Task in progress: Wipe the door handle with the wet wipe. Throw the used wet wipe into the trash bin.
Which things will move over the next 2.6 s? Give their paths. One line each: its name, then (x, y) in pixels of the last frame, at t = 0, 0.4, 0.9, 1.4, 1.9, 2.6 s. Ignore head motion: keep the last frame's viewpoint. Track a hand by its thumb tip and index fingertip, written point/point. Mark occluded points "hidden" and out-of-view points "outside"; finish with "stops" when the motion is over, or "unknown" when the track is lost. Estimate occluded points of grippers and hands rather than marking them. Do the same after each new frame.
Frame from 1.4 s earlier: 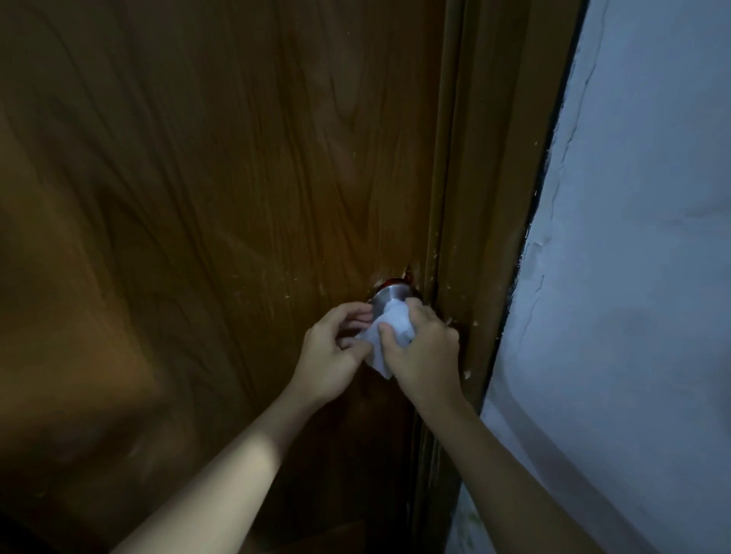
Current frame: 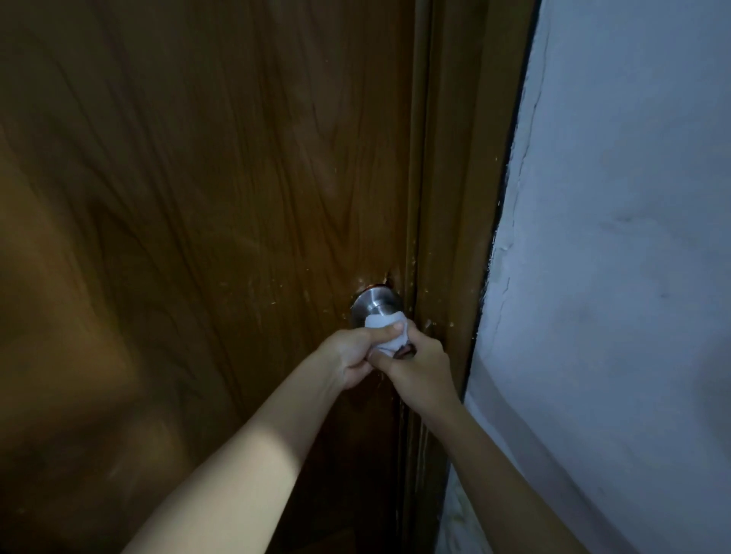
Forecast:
white wet wipe: (387, 331) (373, 361) (356, 397) outside hidden outside
left hand: (404, 329)/(401, 330) (382, 362)/(379, 358) (378, 393)/(366, 367) outside unknown
right hand: (370, 351)/(376, 327) (385, 367)/(377, 349) (370, 391)/(371, 345) outside unknown

